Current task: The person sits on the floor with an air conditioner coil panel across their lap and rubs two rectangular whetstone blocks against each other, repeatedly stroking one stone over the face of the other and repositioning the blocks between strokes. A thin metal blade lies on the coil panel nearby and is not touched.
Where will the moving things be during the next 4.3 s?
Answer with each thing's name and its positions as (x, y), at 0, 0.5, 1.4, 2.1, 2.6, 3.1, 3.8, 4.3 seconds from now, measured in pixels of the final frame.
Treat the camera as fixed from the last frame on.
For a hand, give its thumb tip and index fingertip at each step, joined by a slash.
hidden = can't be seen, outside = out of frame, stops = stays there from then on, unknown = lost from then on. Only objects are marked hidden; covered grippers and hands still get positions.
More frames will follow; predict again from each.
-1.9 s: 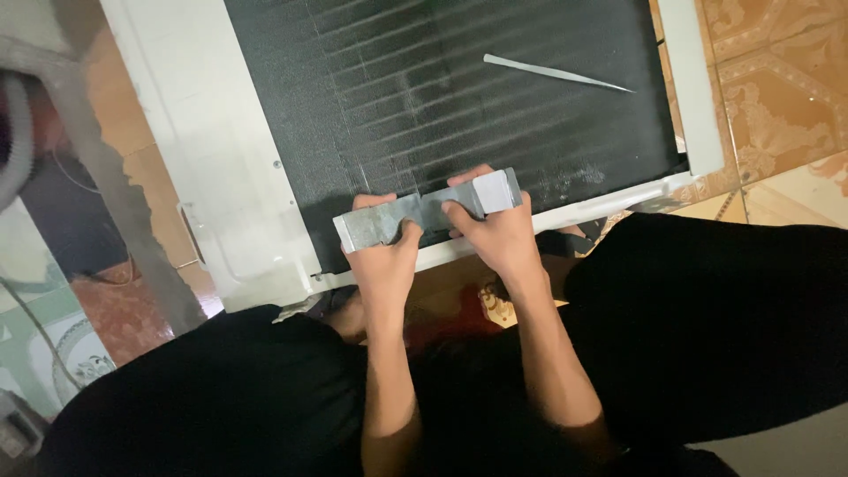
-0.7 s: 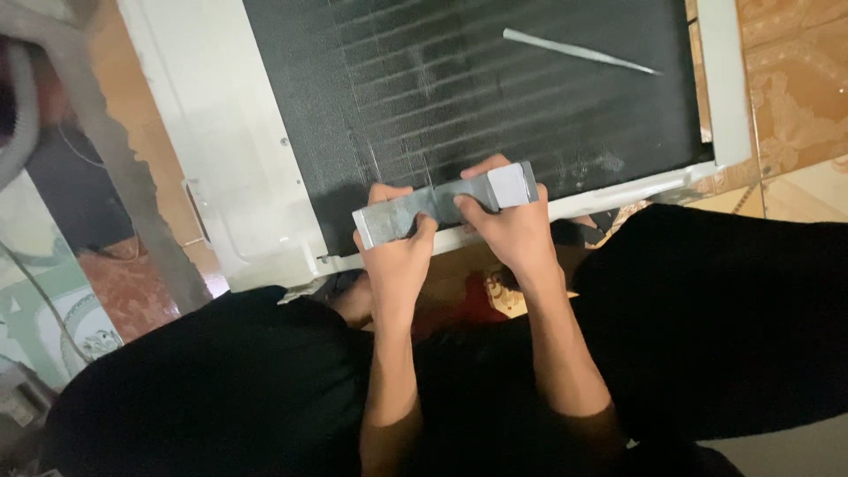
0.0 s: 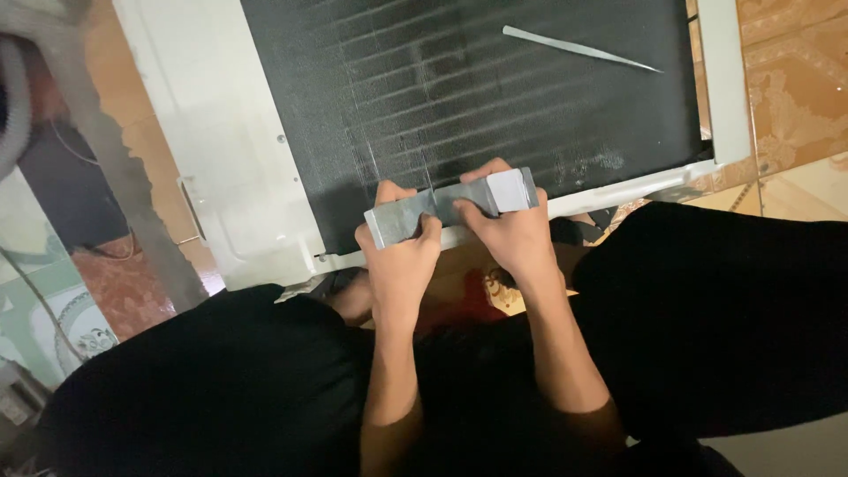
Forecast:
plain galvanized metal plate: (401, 219) (397, 218) (393, 217) (382, 207) (386, 205) (386, 203) (389, 204) (372, 213)
metal plate with white label: (485, 196) (489, 193) (488, 188) (534, 175) (529, 174) stops
left hand: (420, 216)/(415, 202) (419, 218)/(413, 202) (420, 210)/(408, 197) (411, 207)/(403, 188) (413, 205)/(406, 186) (409, 202)/(404, 185) (413, 200)/(408, 186) (404, 204)/(389, 186)
right hand: (462, 207)/(466, 187) (463, 203)/(470, 185) (461, 189)/(474, 171) (505, 163)/(514, 155) (498, 162)/(509, 152) (495, 162)/(504, 153) stops

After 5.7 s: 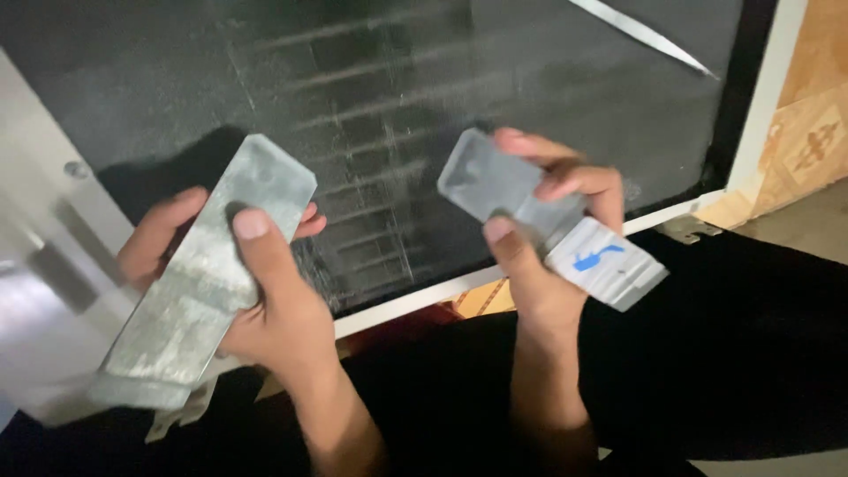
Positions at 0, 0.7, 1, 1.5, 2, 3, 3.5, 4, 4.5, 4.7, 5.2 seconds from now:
plain galvanized metal plate: (209, 272) (282, 273) (285, 282) (288, 285) (282, 281) (298, 288) (309, 292) (330, 298) (332, 297) (301, 309) (306, 289)
metal plate with white label: (550, 219) (584, 225) (583, 222) (575, 219) (569, 219) (561, 217) stops
left hand: (248, 210)/(184, 201) (344, 250)/(327, 224) (343, 252)/(326, 228) (345, 254)/(323, 225) (341, 248)/(320, 223) (349, 256)/(331, 232) (356, 257)/(336, 234) (365, 268)/(356, 249) (364, 269)/(353, 249) (346, 268)/(326, 248) (348, 261)/(336, 239)
right hand: (490, 226)/(555, 193) (531, 211)/(594, 196) (530, 212)/(590, 189) (521, 212)/(579, 187) (513, 211)/(568, 185) (505, 209)/(558, 185) (500, 211)/(551, 184) stops

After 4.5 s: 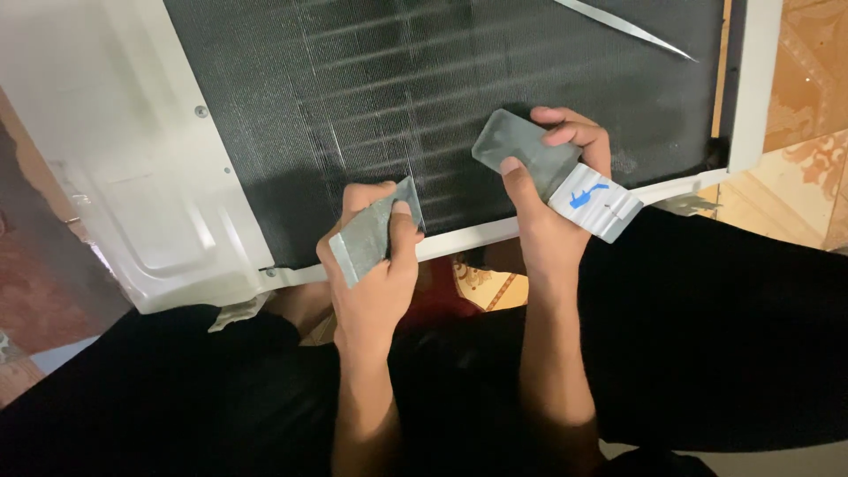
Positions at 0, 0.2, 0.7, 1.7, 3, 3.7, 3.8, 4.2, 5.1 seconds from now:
plain galvanized metal plate: (375, 232) (352, 237) (357, 228) (360, 230) (368, 231) (366, 231) (367, 231) (370, 231) (363, 228)
left hand: (401, 213)/(394, 195) (387, 210)/(374, 192) (390, 209)/(382, 191) (390, 212)/(388, 196) (400, 210)/(400, 199) stops
right hand: (511, 173)/(547, 144) (513, 172)/(548, 143) (512, 173)/(548, 143) (510, 164)/(545, 149) (511, 156)/(544, 149) stops

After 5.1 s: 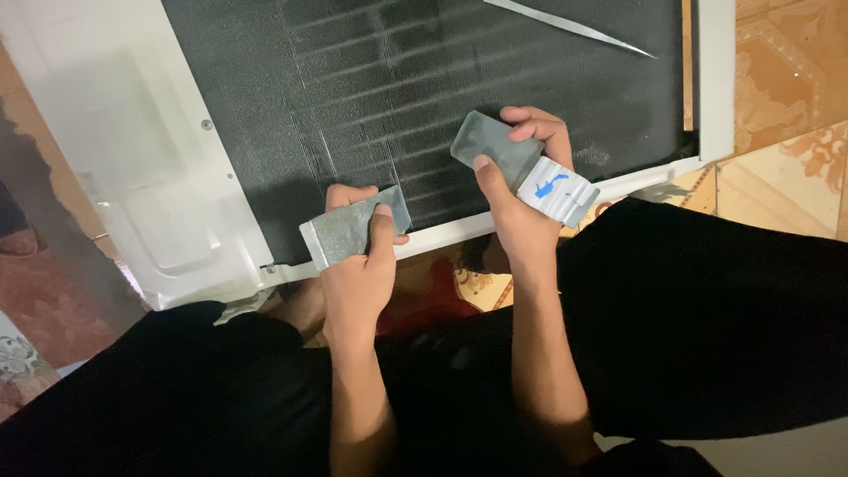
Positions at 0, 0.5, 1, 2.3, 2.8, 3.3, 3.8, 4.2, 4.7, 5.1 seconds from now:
plain galvanized metal plate: (355, 227) (357, 228) (364, 228) (359, 228) (360, 227) (343, 238) (353, 224) (358, 224) stops
left hand: (384, 208)/(385, 196) (385, 211)/(385, 197) (392, 211)/(389, 196) (384, 206)/(387, 196) (382, 206)/(383, 192) (376, 211)/(367, 193) (382, 209)/(380, 195) (387, 209)/(387, 195) stops

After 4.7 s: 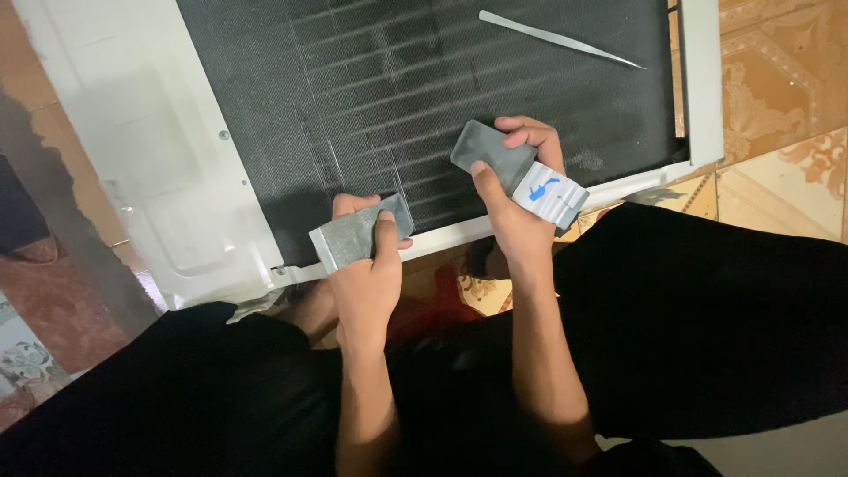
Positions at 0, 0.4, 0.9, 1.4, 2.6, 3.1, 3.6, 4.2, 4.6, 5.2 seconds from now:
plain galvanized metal plate: (360, 233) (363, 234) (364, 232) (365, 232) (365, 228) (327, 245) (315, 239) (239, 268) (247, 289) (274, 246)
metal plate with white label: (519, 175) (518, 175) (519, 173) (519, 175) (520, 173) (520, 172) (506, 189) (458, 213) (442, 235) (409, 214)
left hand: (381, 216)/(385, 204) (386, 213)/(388, 205) (387, 213)/(388, 203) (385, 212)/(387, 200) (388, 212)/(389, 198) (361, 221)/(351, 205) (340, 218)/(323, 191) (272, 252)/(216, 246) (262, 280)/(263, 262) (296, 239)/(288, 218)
right hand: (479, 161)/(507, 151) (481, 160)/(507, 150) (480, 160)/(506, 150) (478, 160)/(507, 149) (478, 160)/(507, 150) (480, 160)/(508, 150) (455, 185)/(497, 171) (432, 211)/(451, 190) (470, 251)/(456, 212) (444, 194)/(434, 196)

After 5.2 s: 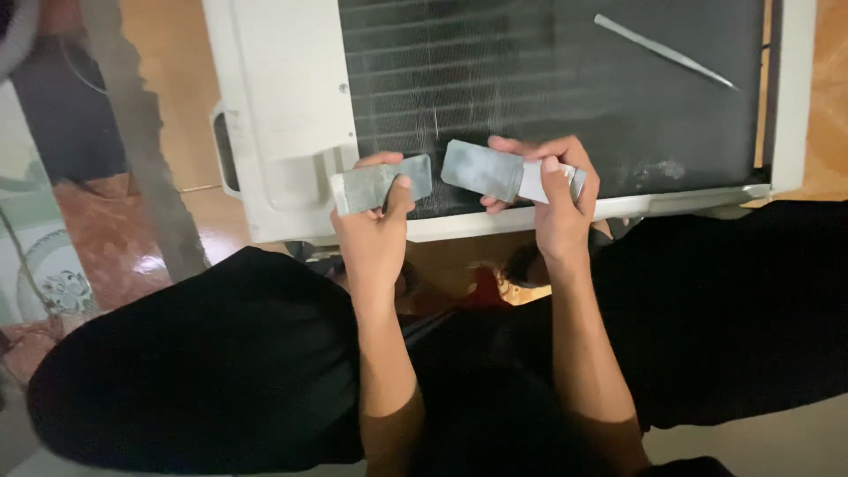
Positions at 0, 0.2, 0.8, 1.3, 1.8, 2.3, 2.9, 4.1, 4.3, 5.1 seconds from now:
metal plate with white label: (511, 174) (505, 172) (491, 174) (485, 176) (479, 182) (469, 193) (468, 197) (477, 189) (475, 190) (493, 194)
left hand: (402, 182)/(401, 161) (401, 171)/(401, 150) (391, 163)/(388, 141) (395, 162)/(390, 142) (404, 164)/(401, 142) stops
right hand: (555, 156)/(535, 163) (498, 173)/(526, 152) (442, 173)/(481, 164) (439, 175)/(473, 167) (429, 188)/(452, 145) (427, 194)/(441, 142) (431, 205)/(434, 155) (434, 184)/(441, 157) (438, 178)/(441, 159) (454, 180)/(453, 181)

